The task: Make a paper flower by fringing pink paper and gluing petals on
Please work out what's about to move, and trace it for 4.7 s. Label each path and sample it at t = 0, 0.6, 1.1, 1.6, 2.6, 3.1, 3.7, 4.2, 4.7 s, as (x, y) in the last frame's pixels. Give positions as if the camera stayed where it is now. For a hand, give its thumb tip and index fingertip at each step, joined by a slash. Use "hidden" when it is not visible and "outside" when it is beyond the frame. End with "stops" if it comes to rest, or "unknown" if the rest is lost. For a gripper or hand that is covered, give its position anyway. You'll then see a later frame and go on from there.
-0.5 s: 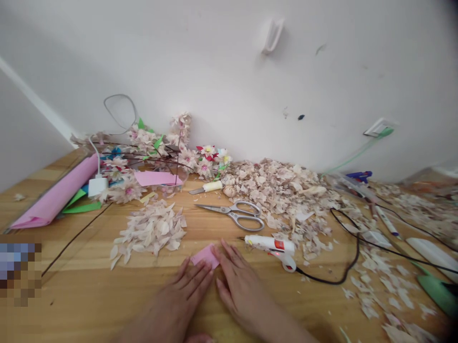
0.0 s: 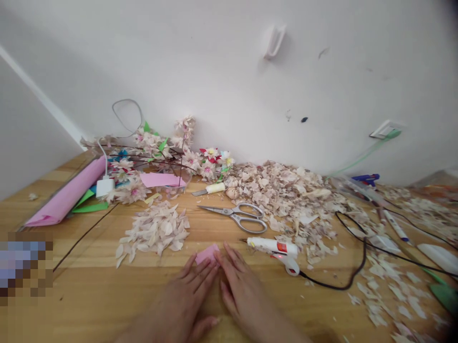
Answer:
white hot glue gun: (277, 250) (277, 250) (277, 249) (266, 252) (243, 257) (248, 249) (240, 262) (235, 261) (243, 245)
left hand: (212, 318)/(224, 268) (195, 288)/(211, 273) (205, 307)/(218, 276) (200, 292)/(210, 280) stops
right hand: (229, 281)/(217, 252) (227, 281)/(214, 258) (283, 273)/(298, 276) (262, 258)/(261, 252) (243, 267)/(243, 265) (249, 256)/(249, 254) (242, 274)/(240, 266) (235, 273)/(235, 266) (245, 252)/(248, 251)

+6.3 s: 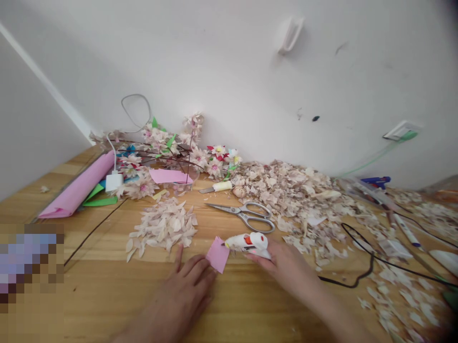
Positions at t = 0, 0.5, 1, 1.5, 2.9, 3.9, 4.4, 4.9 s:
white hot glue gun: (249, 244) (247, 249) (247, 248) (247, 248) (267, 244) (260, 237) stops
left hand: (205, 288)/(220, 275) (206, 289)/(222, 274) (206, 289)/(221, 275) (206, 287)/(222, 273) (206, 289)/(222, 277) (203, 275)/(213, 275) (204, 274)/(210, 281) (205, 273)/(211, 280)
right hand: (250, 252)/(250, 246) (247, 259)/(249, 256) (247, 260)/(247, 256) (247, 258)/(248, 254) (264, 252)/(262, 246) (231, 281)/(230, 277) (226, 274)/(224, 273) (228, 278)/(222, 278)

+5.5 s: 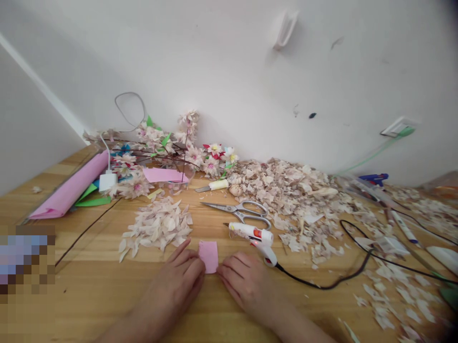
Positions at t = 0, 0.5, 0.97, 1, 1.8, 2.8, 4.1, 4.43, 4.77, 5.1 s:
left hand: (200, 269)/(203, 279) (202, 272)/(204, 279) (200, 269)/(203, 278) (200, 270)/(204, 278) (201, 267)/(201, 271) (200, 263)/(200, 267) (197, 263)/(205, 270) (198, 282)/(216, 271) (195, 280)/(212, 267) (192, 285)/(210, 269)
right hand: (221, 275)/(216, 273) (222, 275)/(216, 275) (223, 271)/(217, 272) (223, 270)/(218, 272) (223, 266)/(220, 270) (218, 263)/(218, 266) (215, 262)/(216, 264) stops

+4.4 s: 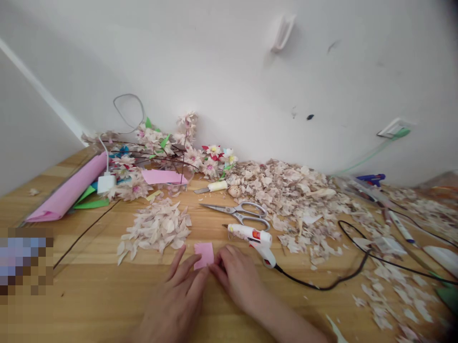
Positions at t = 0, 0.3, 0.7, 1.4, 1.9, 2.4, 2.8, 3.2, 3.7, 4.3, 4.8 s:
left hand: (196, 284)/(215, 273) (194, 282)/(211, 269) (191, 288)/(209, 271) (189, 289)/(209, 274) (194, 270)/(200, 270) (192, 270)/(199, 271) (194, 268)/(201, 270) (193, 269)/(199, 271) (196, 267)/(197, 267) (195, 265)/(195, 263) (194, 267)/(202, 265)
right hand: (214, 264)/(215, 265) (212, 264)/(215, 265) (213, 264)/(216, 265) (219, 269)/(214, 272) (216, 272)/(212, 275) (213, 274)/(210, 278) (214, 271)/(210, 274) (217, 273)/(214, 276) (218, 272)/(213, 274) (215, 267)/(214, 271) (216, 267)/(215, 263)

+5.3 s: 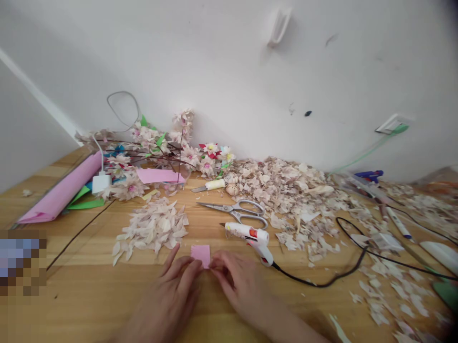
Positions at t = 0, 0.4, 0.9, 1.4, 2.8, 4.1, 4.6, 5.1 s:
left hand: (194, 280)/(205, 266) (190, 279)/(201, 269) (187, 271)/(193, 263) (189, 268)/(193, 261) (192, 279)/(206, 265) (188, 267)/(195, 265) (192, 267)/(198, 267) (191, 264)/(194, 261)

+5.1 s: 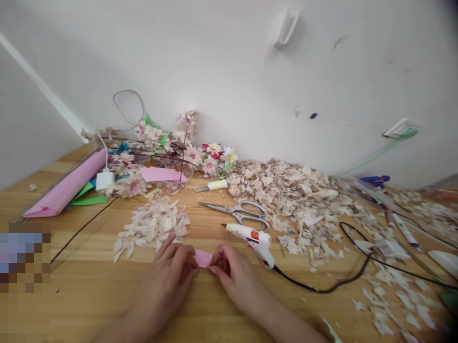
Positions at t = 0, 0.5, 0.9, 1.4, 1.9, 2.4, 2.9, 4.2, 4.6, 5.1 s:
left hand: (192, 264)/(195, 261) (193, 259)/(200, 250) (199, 273)/(214, 254) (195, 276)/(212, 252) (188, 268)/(203, 245) (194, 265)/(206, 255) (196, 270)/(208, 254) (192, 272)/(205, 252) stops
right hand: (216, 267)/(213, 264) (218, 261)/(217, 258) (217, 259)/(217, 258) (217, 264)/(213, 268) (215, 262)/(211, 268) (220, 265)/(216, 267) (221, 268)/(216, 266) (219, 267)/(210, 254) (219, 266)/(210, 256) (219, 264)/(219, 249)

